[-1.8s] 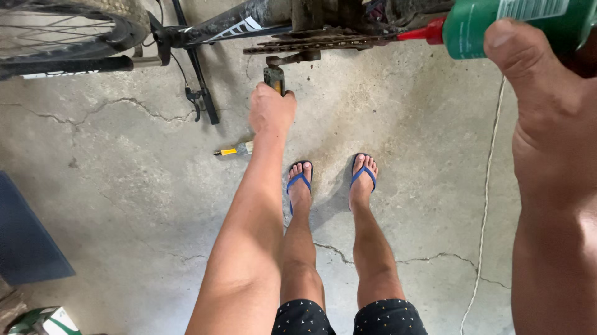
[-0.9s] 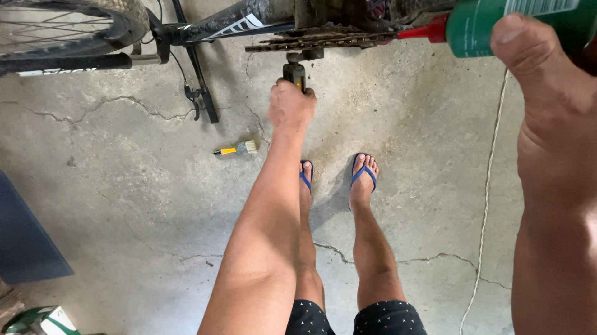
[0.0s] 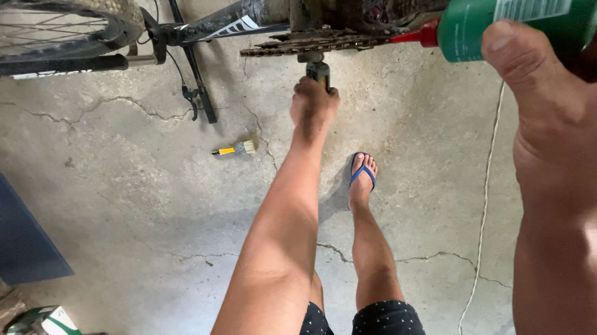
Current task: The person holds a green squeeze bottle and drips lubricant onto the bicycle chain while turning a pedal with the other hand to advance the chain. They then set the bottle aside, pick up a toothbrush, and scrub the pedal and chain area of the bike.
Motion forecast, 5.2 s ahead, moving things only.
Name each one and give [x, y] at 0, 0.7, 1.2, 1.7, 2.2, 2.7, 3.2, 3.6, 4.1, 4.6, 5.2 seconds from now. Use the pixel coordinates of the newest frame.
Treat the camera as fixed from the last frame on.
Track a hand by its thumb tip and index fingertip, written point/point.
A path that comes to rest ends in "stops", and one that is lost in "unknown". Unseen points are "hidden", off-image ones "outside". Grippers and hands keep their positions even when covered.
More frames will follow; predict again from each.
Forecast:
green squeeze bottle with red nozzle: [506, 22] [509, 27] [512, 24] [512, 21] [522, 26] [504, 27] [506, 23] [509, 22] [515, 22] [523, 18] [530, 21]
black bicycle pedal with crank arm: [318, 76] [328, 77] [345, 73] [365, 71] [379, 74] [381, 75] [388, 76] [389, 77] [391, 77] [401, 77] [405, 80]
left hand: [335, 92]/[311, 87] [345, 90]/[318, 88] [362, 89]/[337, 87] [383, 86]/[354, 83] [394, 89]/[369, 87] [398, 89]/[375, 89] [406, 91]/[381, 90] [407, 91]/[384, 92] [410, 93]/[386, 92] [422, 93]/[401, 98] [427, 97]/[408, 109]
right hand: [500, 53]/[487, 56] [510, 79]/[500, 71] [506, 63]/[498, 58] [507, 59]/[503, 51] [508, 50]/[515, 47] [502, 70]/[549, 32] [500, 54]/[556, 26] [501, 67]/[528, 42] [510, 48]/[508, 60] [516, 53]/[510, 60] [516, 52]/[519, 55]

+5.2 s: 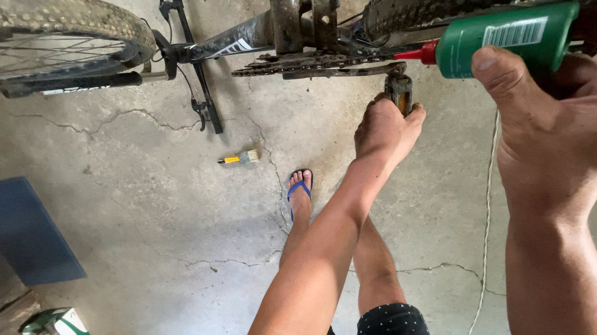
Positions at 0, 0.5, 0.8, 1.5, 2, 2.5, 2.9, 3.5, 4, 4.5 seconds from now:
green squeeze bottle with red nozzle: [497, 41] [501, 38] [504, 39] [505, 38] [503, 40] [498, 37] [511, 36] [502, 37] [506, 36] [520, 35]
black bicycle pedal with crank arm: [399, 94] [401, 95] [402, 96] [405, 97] stops
left hand: [420, 110]/[403, 121] [423, 111]/[402, 119] [424, 110]/[402, 121] [428, 111]/[403, 121] [428, 125]/[407, 121] [428, 116]/[400, 121] [423, 128]/[426, 112] [434, 113]/[400, 120] [433, 114]/[401, 124] [434, 113]/[407, 127]
right hand: [486, 69]/[492, 71] [496, 78]/[494, 68] [500, 83]/[496, 70] [485, 75]/[485, 71] [497, 85]/[494, 76] [491, 69]/[489, 62] [498, 71]/[496, 63] [488, 64]/[491, 65] [496, 77]/[495, 67] [505, 89]/[504, 73]

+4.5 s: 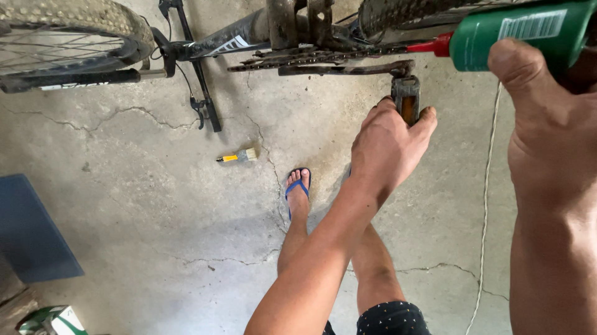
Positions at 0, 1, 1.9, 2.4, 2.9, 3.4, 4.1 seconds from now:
green squeeze bottle with red nozzle: [513, 34] [509, 37] [500, 34] [504, 34] [516, 38] [517, 43] [526, 49]
black bicycle pedal with crank arm: [406, 100] [405, 107] [399, 109] [402, 109] [402, 110] [403, 114] [404, 120]
left hand: [431, 113]/[405, 127] [435, 120]/[402, 128] [431, 121]/[401, 139] [434, 120]/[401, 137] [435, 123]/[404, 146] [437, 126]/[406, 147] [439, 134]/[407, 154]
right hand: [499, 87]/[499, 72] [497, 70]/[497, 63] [500, 79]/[495, 68] [497, 66]/[492, 60] [506, 83]/[502, 74] [505, 76]/[512, 71] [514, 86]/[520, 75]

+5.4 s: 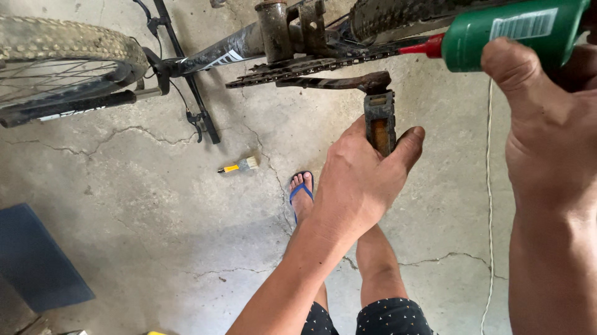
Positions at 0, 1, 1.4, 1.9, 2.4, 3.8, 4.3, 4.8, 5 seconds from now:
green squeeze bottle with red nozzle: [506, 34] [502, 33] [497, 34] [493, 37] [498, 33] [477, 29] [482, 24] [480, 24] [474, 28]
black bicycle pedal with crank arm: [381, 124] [359, 133] [347, 139] [341, 143] [321, 147] [288, 147] [272, 146] [260, 149] [261, 149]
left hand: [420, 133]/[398, 152] [398, 143]/[377, 169] [388, 149]/[365, 178] [382, 152]/[363, 183] [360, 153]/[355, 175] [321, 150]/[309, 182] [306, 147]/[295, 186] [293, 147]/[290, 182] [292, 149]/[289, 182]
right hand: [491, 78]/[496, 72] [493, 80]/[494, 75] [496, 84]/[494, 76] [497, 85]/[492, 77] [496, 87]/[491, 80] [480, 73]/[482, 70] [489, 74]/[485, 70] [481, 70]/[476, 71] [480, 70]/[479, 70]

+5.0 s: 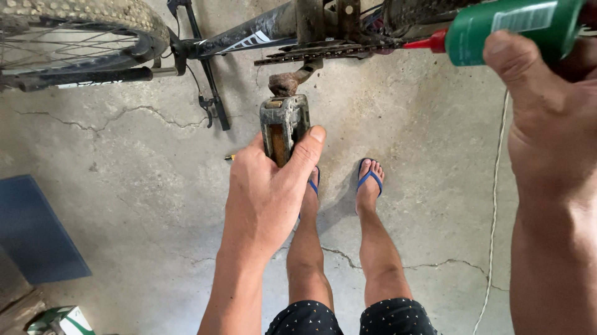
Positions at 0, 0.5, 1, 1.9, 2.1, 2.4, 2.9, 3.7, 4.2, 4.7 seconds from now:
green squeeze bottle with red nozzle: [506, 28] [512, 27] [511, 25] [511, 22] [504, 26] [512, 21] [501, 24] [488, 23] [491, 23] [498, 21]
black bicycle pedal with crank arm: [285, 130] [268, 130] [257, 129] [236, 127] [230, 126] [227, 126] [219, 121] [213, 118] stops
left hand: [317, 132]/[309, 167] [297, 130]/[287, 167] [285, 127]/[276, 165] [262, 122]/[257, 157] [258, 122]/[255, 153] [253, 120]/[251, 148] [245, 118]/[242, 145] [239, 116]/[236, 142] stops
right hand: [507, 69]/[506, 70] [510, 69]/[507, 68] [512, 64]/[503, 66] [513, 71]/[503, 70] [508, 71]/[500, 70] [517, 73]/[502, 75] [496, 58]/[494, 64] [488, 50]/[483, 60] [488, 48]/[484, 52] [500, 58]/[495, 60]

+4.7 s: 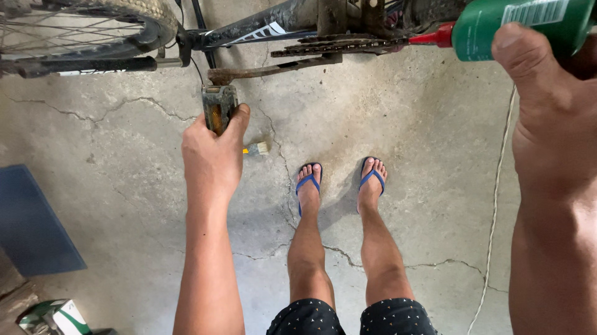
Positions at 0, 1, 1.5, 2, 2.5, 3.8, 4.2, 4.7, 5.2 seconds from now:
green squeeze bottle with red nozzle: [513, 22] [498, 23] [509, 22] [510, 25] [587, 48] [528, 51] [530, 48] [535, 46] [531, 50]
right hand: [514, 60]/[508, 62] [498, 52]/[490, 55] [512, 59]/[497, 68] [511, 61]/[497, 66] outside/[563, 94] [552, 68]/[528, 89] [533, 73]/[509, 91] [550, 68]/[523, 87] [536, 70]/[513, 91]

